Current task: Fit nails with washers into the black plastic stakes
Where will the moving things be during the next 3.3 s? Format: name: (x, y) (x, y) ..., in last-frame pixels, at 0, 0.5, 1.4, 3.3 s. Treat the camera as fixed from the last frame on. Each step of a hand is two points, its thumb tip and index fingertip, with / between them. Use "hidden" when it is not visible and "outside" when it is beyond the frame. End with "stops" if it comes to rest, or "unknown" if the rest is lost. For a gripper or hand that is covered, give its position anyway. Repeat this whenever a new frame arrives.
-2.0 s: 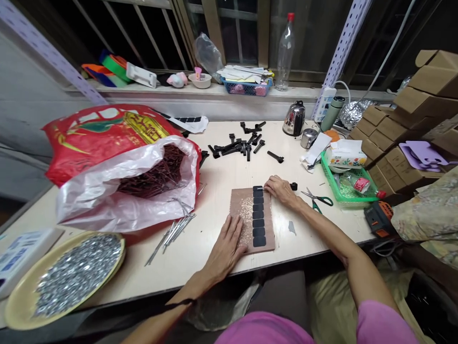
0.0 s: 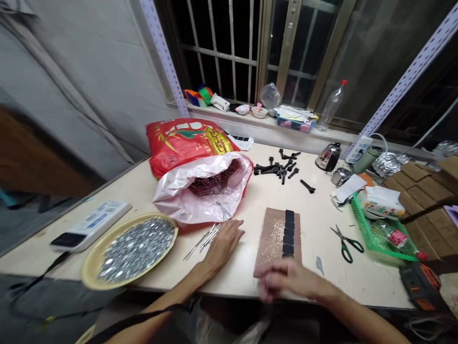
red plastic sack with white lining: (200, 167) (200, 167) (200, 167) (192, 161)
left hand: (240, 231)/(244, 222) (260, 181)/(256, 171) (256, 165)/(252, 161) (199, 161)/(208, 158)
right hand: (263, 277)/(255, 278) (305, 184)/(306, 180) (277, 155)/(278, 155) (235, 159)/(235, 158)

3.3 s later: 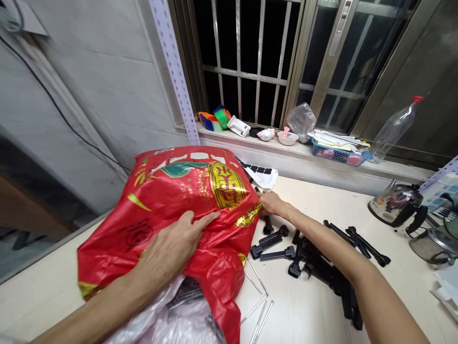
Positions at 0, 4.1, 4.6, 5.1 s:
red plastic sack with white lining: (182, 229) (182, 264) stops
right hand: (254, 207)/(252, 203) (286, 217)/(287, 208) (289, 247)/(292, 249) (301, 262)/(300, 267)

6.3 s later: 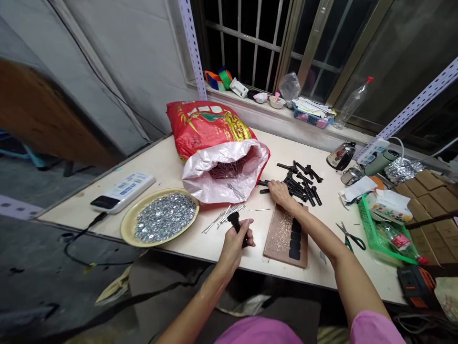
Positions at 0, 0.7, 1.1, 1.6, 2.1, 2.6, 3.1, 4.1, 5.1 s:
bunch of black plastic stakes: (237, 225) (239, 218) (244, 217) (255, 208) (241, 212) (241, 214) (239, 213) (224, 231) (230, 230)
left hand: (253, 218)/(251, 222) (252, 212)/(249, 209) (256, 209)/(255, 209) (264, 206)/(263, 205) (256, 210)/(249, 200) (260, 215)/(254, 211) (258, 217)/(253, 214) (235, 228)/(228, 222) (235, 228)/(237, 217)
right hand: (270, 189)/(267, 189) (268, 199)/(262, 196) (271, 189)/(267, 186) (265, 208)/(265, 208) (270, 180)/(265, 171) (255, 234)/(252, 236) (292, 192)/(287, 193) (266, 204)/(261, 205) (236, 206)/(234, 202)

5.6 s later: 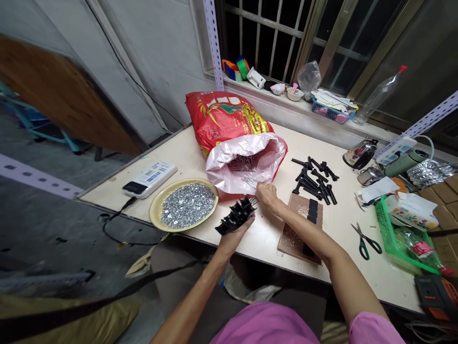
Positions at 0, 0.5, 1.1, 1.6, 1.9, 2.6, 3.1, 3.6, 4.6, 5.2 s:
bunch of black plastic stakes: (237, 216) (240, 214) (243, 214) (245, 210) (250, 208) (259, 213) (256, 210) (255, 201) (252, 199) (258, 200)
left hand: (253, 218)/(251, 211) (254, 218)/(251, 214) (256, 221)/(252, 216) (257, 217)/(255, 212) (259, 216)/(257, 211) (266, 219)/(263, 213) (272, 216)/(269, 211) (266, 210)/(263, 208) (264, 210)/(260, 208) (265, 211)/(262, 213)
right hand: (261, 190)/(257, 191) (285, 197)/(277, 198) (262, 190)/(261, 194) (276, 182)/(273, 184) (283, 188)/(279, 194) (267, 203)/(268, 205) unknown

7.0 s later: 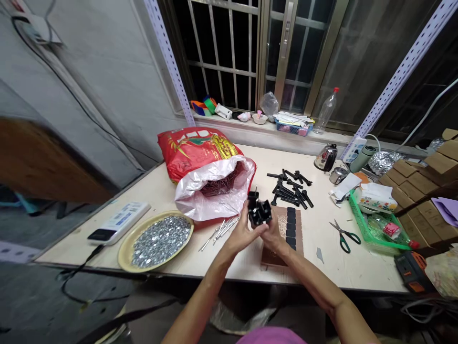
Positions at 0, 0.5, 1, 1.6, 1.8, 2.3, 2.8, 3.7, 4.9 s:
bunch of black plastic stakes: (258, 211) (260, 205) (252, 204) (250, 210) (253, 216) (255, 218) (251, 217) stops
thin steel nail: hidden hidden hidden hidden hidden hidden hidden (253, 232) (217, 237)
right hand: (248, 215)/(253, 203) (258, 197)/(254, 202) (251, 206)/(254, 203) (253, 204)/(248, 207) (251, 208)/(250, 211) (259, 202)/(260, 218) (275, 217)/(274, 211) (263, 233)/(255, 233) (231, 244)/(216, 239)

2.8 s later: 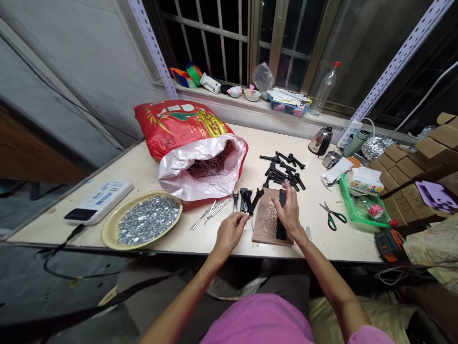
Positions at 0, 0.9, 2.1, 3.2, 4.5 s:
thin steel nail: hidden (245, 211) (207, 215) (257, 208) (268, 215)
left hand: (250, 215)/(252, 221) (78, 248)/(91, 248) (185, 209)/(187, 208) (256, 206)/(253, 206) (271, 213)/(265, 212)
right hand: (268, 198)/(267, 193) (255, 213)/(247, 212) (221, 221)/(205, 216) (261, 209)/(257, 212) (269, 216)/(267, 219)

